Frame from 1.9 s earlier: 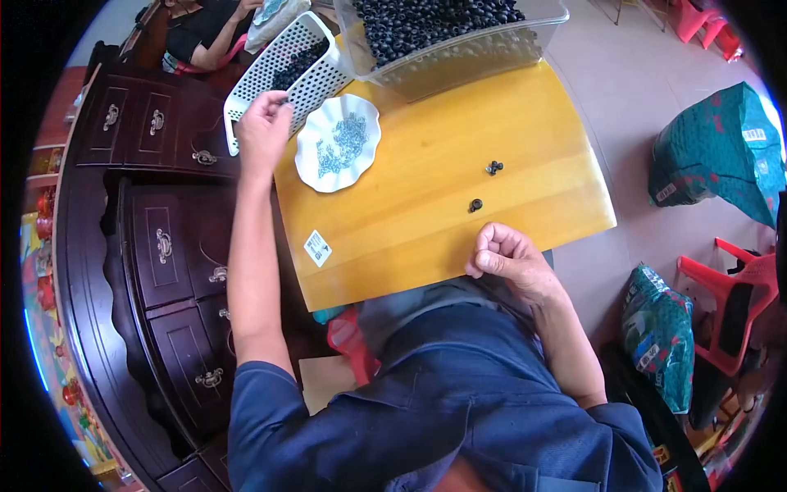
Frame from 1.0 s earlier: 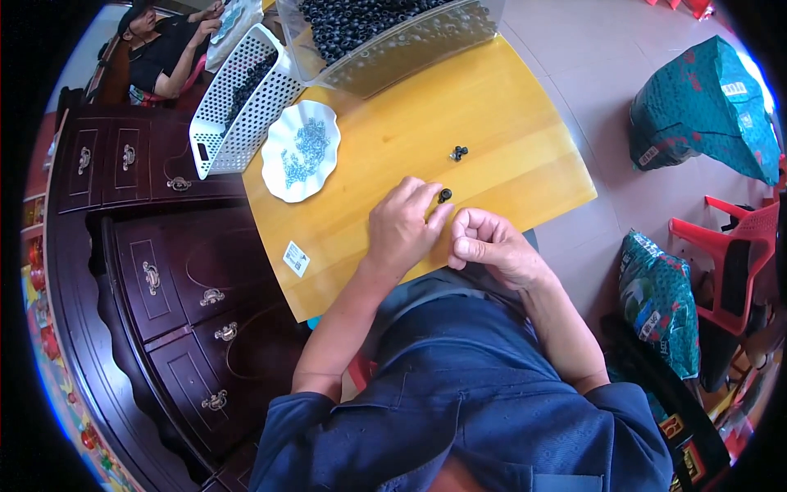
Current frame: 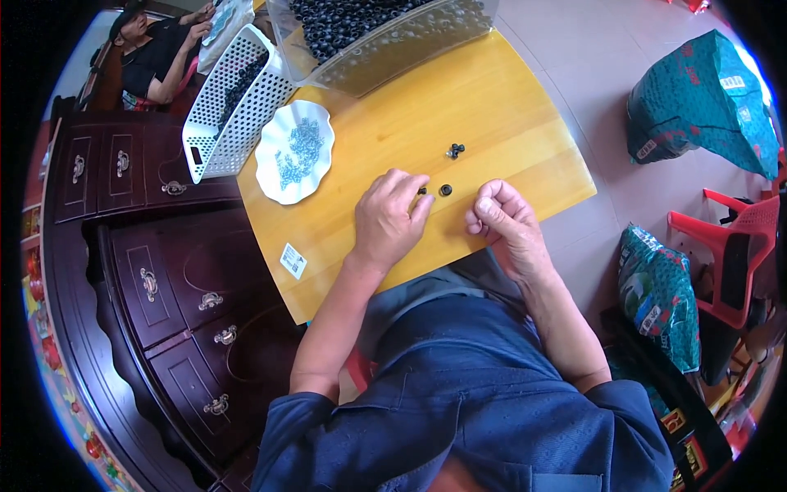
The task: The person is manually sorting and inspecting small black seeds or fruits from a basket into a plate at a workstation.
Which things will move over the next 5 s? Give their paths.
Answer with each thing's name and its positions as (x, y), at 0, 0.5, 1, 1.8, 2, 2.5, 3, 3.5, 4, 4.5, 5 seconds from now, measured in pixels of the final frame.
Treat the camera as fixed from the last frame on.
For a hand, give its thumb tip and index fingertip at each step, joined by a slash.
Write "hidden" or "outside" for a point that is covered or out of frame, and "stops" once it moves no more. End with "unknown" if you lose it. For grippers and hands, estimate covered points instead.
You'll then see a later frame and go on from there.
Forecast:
round black plastic cap: (445, 189) (446, 191) (453, 195) (466, 201) (471, 197) (472, 199) (476, 199) (467, 207) (479, 198) (477, 199) (474, 203)
small black plastic plug: (422, 191) (422, 191) (422, 191) (422, 191) (422, 191) (422, 191) (422, 191) (422, 191) (422, 191) (432, 196) (459, 203)
tiny metal spring: (448, 154) (448, 154) (448, 154) (450, 155) (444, 157) (469, 199) hidden hidden hidden hidden hidden
left hand: (426, 197)/(424, 182) (446, 198)/(442, 188) (462, 213)/(465, 199) (444, 159)/(444, 154) (440, 165)/(438, 162) (461, 204)/(463, 193) (461, 206)/(472, 192) (461, 214)/(470, 197) (419, 194)/(420, 178) (426, 201)/(430, 196) (454, 207)/(454, 196)
right hand: (481, 200)/(480, 201) (477, 201)/(477, 204) (475, 200)/(466, 192) (472, 206)/(467, 187) (474, 205)/(470, 186) (475, 204)/(468, 185) (479, 201)/(474, 182) (478, 203)/(469, 192) (491, 196)/(482, 187) stops

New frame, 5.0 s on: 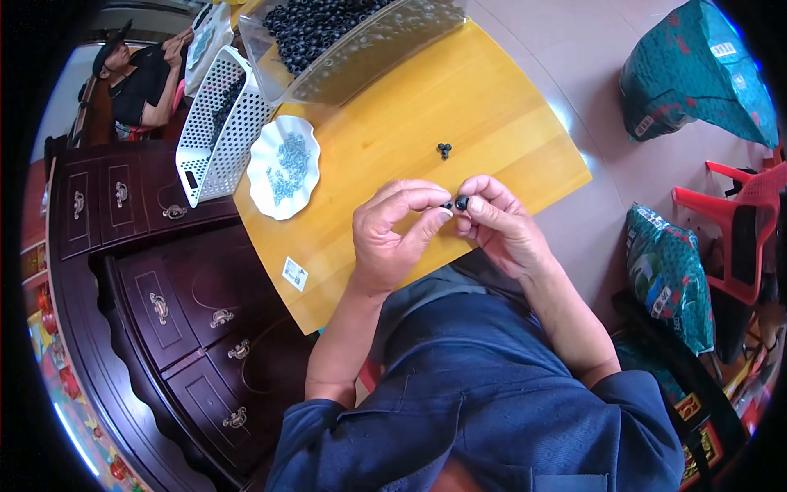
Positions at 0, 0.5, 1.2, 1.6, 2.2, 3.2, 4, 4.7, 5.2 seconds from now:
round black plastic cap: (462, 203) (459, 205) (456, 215) (456, 236) (463, 225) (199, 124) hidden hidden hidden
left hand: (442, 209)/(440, 199) (450, 214)/(445, 202) (448, 223)/(442, 210) (454, 256)/(463, 228) (467, 241)/(467, 222) (205, 127)/(199, 121) (399, 250)/(400, 239) (394, 227)/(394, 221) (390, 223)/(389, 219)
right hand: (476, 199)/(466, 189) (471, 203)/(465, 191) (467, 208)/(462, 199) (461, 236)/(466, 212) (471, 225)/(470, 203) (400, 90)/(404, 73) (365, 31)/outside (349, 41)/(361, 13) (353, 23)/(360, 15)

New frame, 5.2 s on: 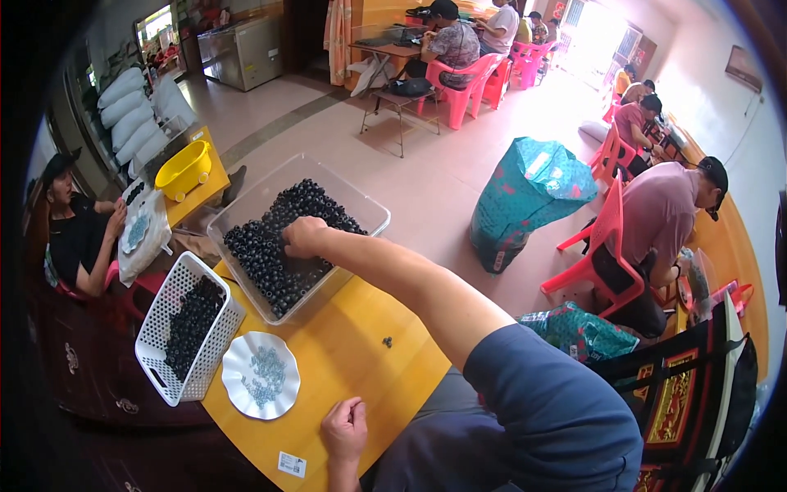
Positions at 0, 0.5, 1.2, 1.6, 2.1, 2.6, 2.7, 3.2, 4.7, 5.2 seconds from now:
handful of black plastic parts: (289, 242) (303, 205) (334, 276) (354, 340) (355, 349) (359, 353) (360, 352) (365, 357) (353, 362) (354, 362)
left hand: (361, 405)/(358, 403) (365, 401)/(361, 396) (385, 373)/(328, 346) (379, 360)/(328, 340) (370, 364)/(330, 343) (369, 366)/(333, 341) (369, 367)/(333, 341) (381, 366)/(337, 340) (338, 381)/(324, 358) (336, 382)/(322, 358)
right hand: (288, 253)/(289, 245) (286, 212)/(295, 203) (309, 286)/(314, 290) (337, 346)/(340, 340) (341, 354)/(344, 347) (346, 356)/(342, 344) (347, 354)/(342, 342) (390, 314)/(380, 305) (363, 356)/(354, 323) (370, 363)/(358, 329)

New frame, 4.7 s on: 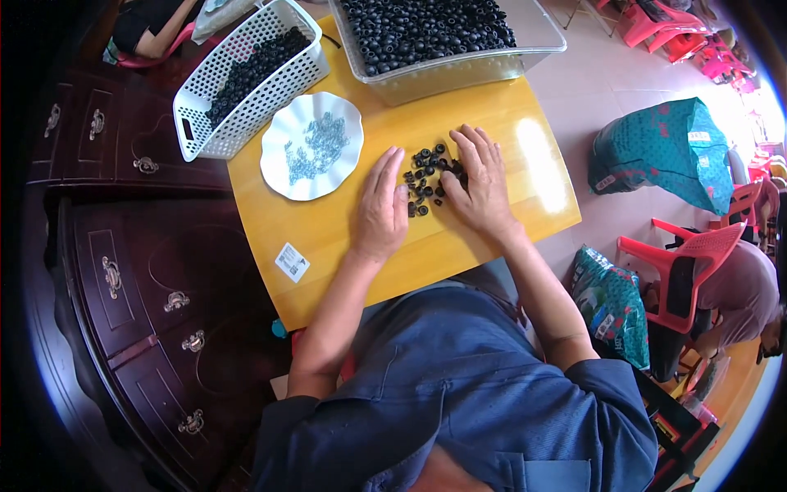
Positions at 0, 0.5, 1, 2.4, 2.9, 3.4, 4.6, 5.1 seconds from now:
pinch of tiny metal springs: hidden hidden hidden hidden (333, 140) (332, 143) (460, 172) (451, 177)
left hand: (402, 186)/(401, 152) (399, 187)/(399, 151) (385, 211)/(378, 177) (330, 153)/(333, 140) (327, 151)/(332, 143) (326, 150)/(332, 145) (449, 180)/(455, 173) (414, 195)/(419, 188)
right hand: (445, 174)/(457, 134) (447, 186)/(458, 141) (457, 177)/(464, 141) (472, 160)/(470, 139) (483, 154)/(477, 139) (487, 153)/(480, 139) stops

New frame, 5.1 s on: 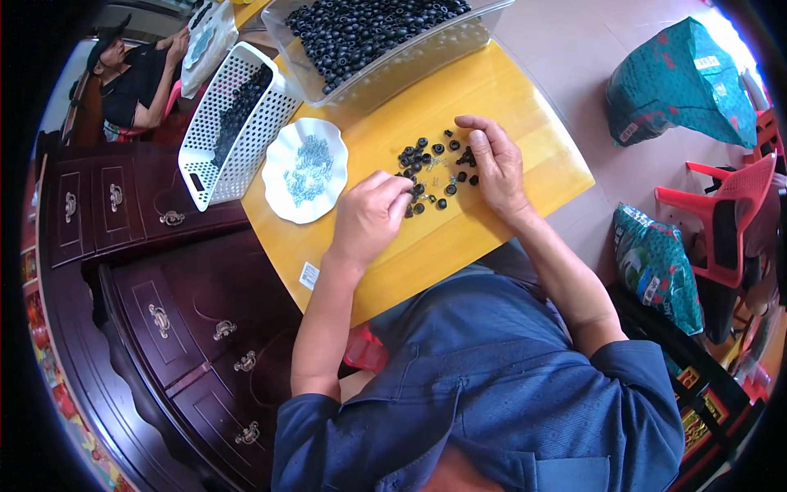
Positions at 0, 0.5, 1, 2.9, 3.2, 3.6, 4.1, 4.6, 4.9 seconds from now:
round black plastic cap: (441, 203) (441, 203) (441, 203) (487, 220) (490, 230) (490, 233) (496, 216) stops
tiny metal spring: hidden (426, 195) (407, 199) (475, 232) (490, 232) hidden hidden hidden hidden
left hand: (407, 195)/(409, 187) (424, 199)/(420, 197) (401, 203)/(399, 201) (466, 233)/(467, 231) (484, 236)/(488, 230) (480, 244)/(482, 228) (425, 203)/(428, 192) (429, 201)/(430, 196) (435, 208)/(438, 203)
right hand: (474, 132)/(463, 121) (474, 131)/(462, 120) (479, 136)/(471, 122) (499, 218)/(481, 207) (500, 228)/(481, 221) (502, 230)/(485, 223) (508, 216)/(491, 205) stops

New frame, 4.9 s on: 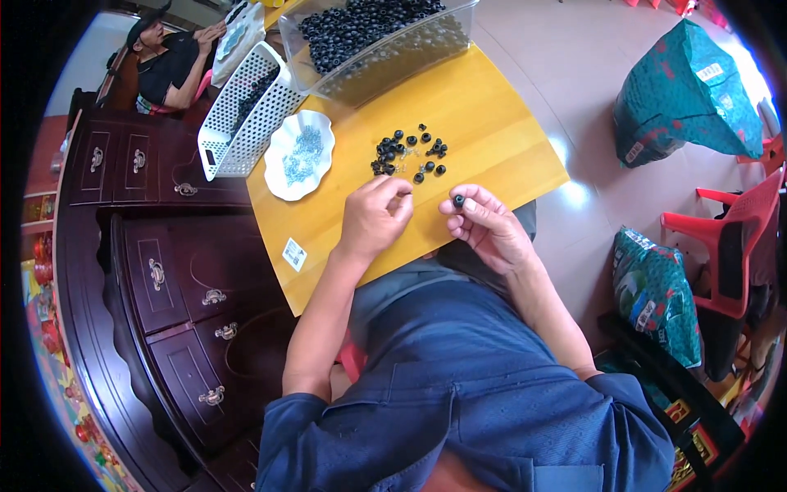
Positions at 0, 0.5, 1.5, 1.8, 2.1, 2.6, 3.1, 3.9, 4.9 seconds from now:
round black plastic cap: (457, 200) (452, 211) (449, 214) (450, 216) (445, 223) (450, 229) (452, 224) (379, 187) hidden
small black plastic plug: (409, 193) (445, 209) (443, 214) (444, 216) hidden hidden hidden hidden hidden
left hand: (404, 196)/(408, 192) (441, 214)/(441, 205) (442, 219)/(435, 210) (440, 220)/(436, 212) (440, 235)/(440, 217) (450, 243)/(452, 223) (455, 237)/(455, 222) (383, 198)/(382, 184) (380, 202)/(375, 190)
right hand: (468, 202)/(454, 192) (461, 214)/(448, 204) (457, 213)/(453, 205) (458, 214)/(452, 208) (454, 218)/(450, 209) (455, 228)/(464, 216) (458, 224)/(468, 214) (453, 221)/(453, 219) (459, 213)/(455, 213)

